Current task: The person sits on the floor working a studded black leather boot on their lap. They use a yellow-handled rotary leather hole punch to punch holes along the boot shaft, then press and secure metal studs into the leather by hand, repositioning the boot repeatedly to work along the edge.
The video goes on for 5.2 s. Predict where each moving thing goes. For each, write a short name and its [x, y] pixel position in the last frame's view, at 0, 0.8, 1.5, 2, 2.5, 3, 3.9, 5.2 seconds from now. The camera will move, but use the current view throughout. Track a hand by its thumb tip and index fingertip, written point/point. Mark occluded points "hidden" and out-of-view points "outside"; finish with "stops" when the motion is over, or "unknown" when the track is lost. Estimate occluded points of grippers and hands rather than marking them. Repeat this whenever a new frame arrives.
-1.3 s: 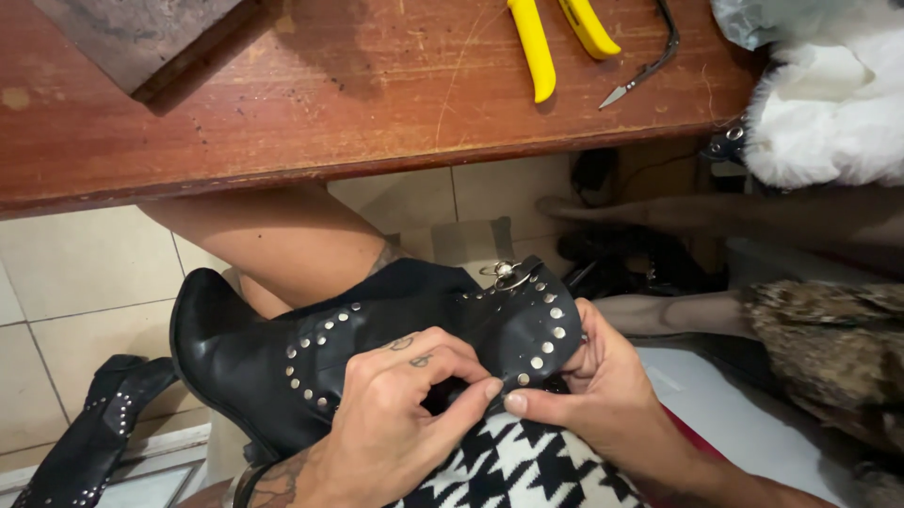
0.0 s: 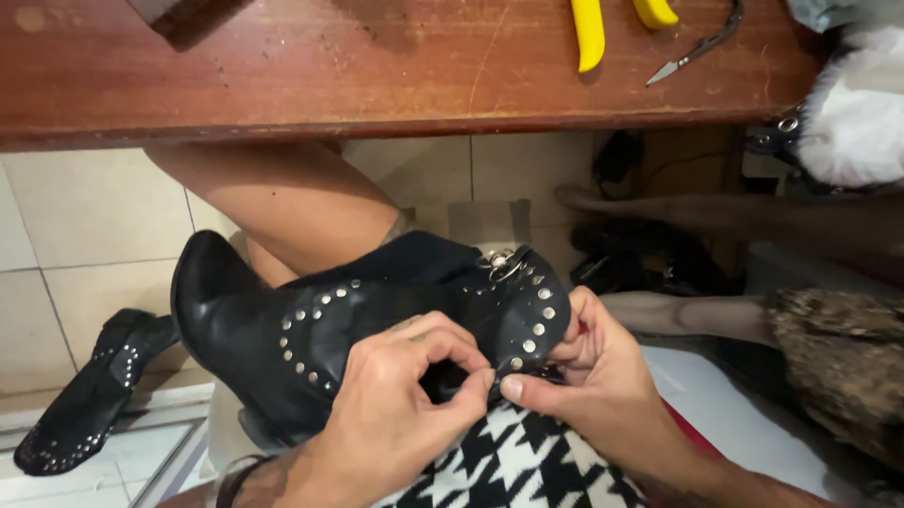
studded black leather boot: [364, 332] [309, 341] [282, 328] [75, 327] outside [66, 316] [187, 306] [134, 295]
left hand: [483, 379]/[474, 375] [415, 393]/[402, 385] [352, 364]/[342, 342] [154, 401]/[53, 398] [68, 427]/outside [209, 383]/[162, 365] [297, 370]/[280, 346] [248, 380]/[213, 358]
right hand: [512, 387]/[549, 340] [437, 387]/[474, 348] [396, 357]/[420, 311] [274, 340]/[332, 300] [153, 367]/[121, 267] [270, 353]/[213, 304] [358, 350]/[335, 322] [325, 343]/[307, 318]

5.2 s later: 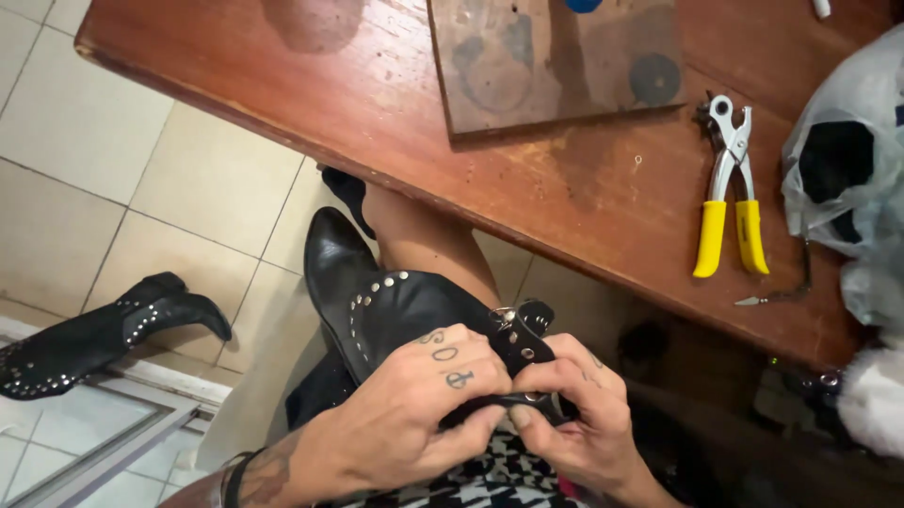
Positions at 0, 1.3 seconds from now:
studded black leather boot: [412, 313] [459, 286]
left hand: [494, 415]/[496, 396] [557, 303]/[563, 302]
right hand: [514, 402]/[519, 382] [785, 309]/[803, 298]

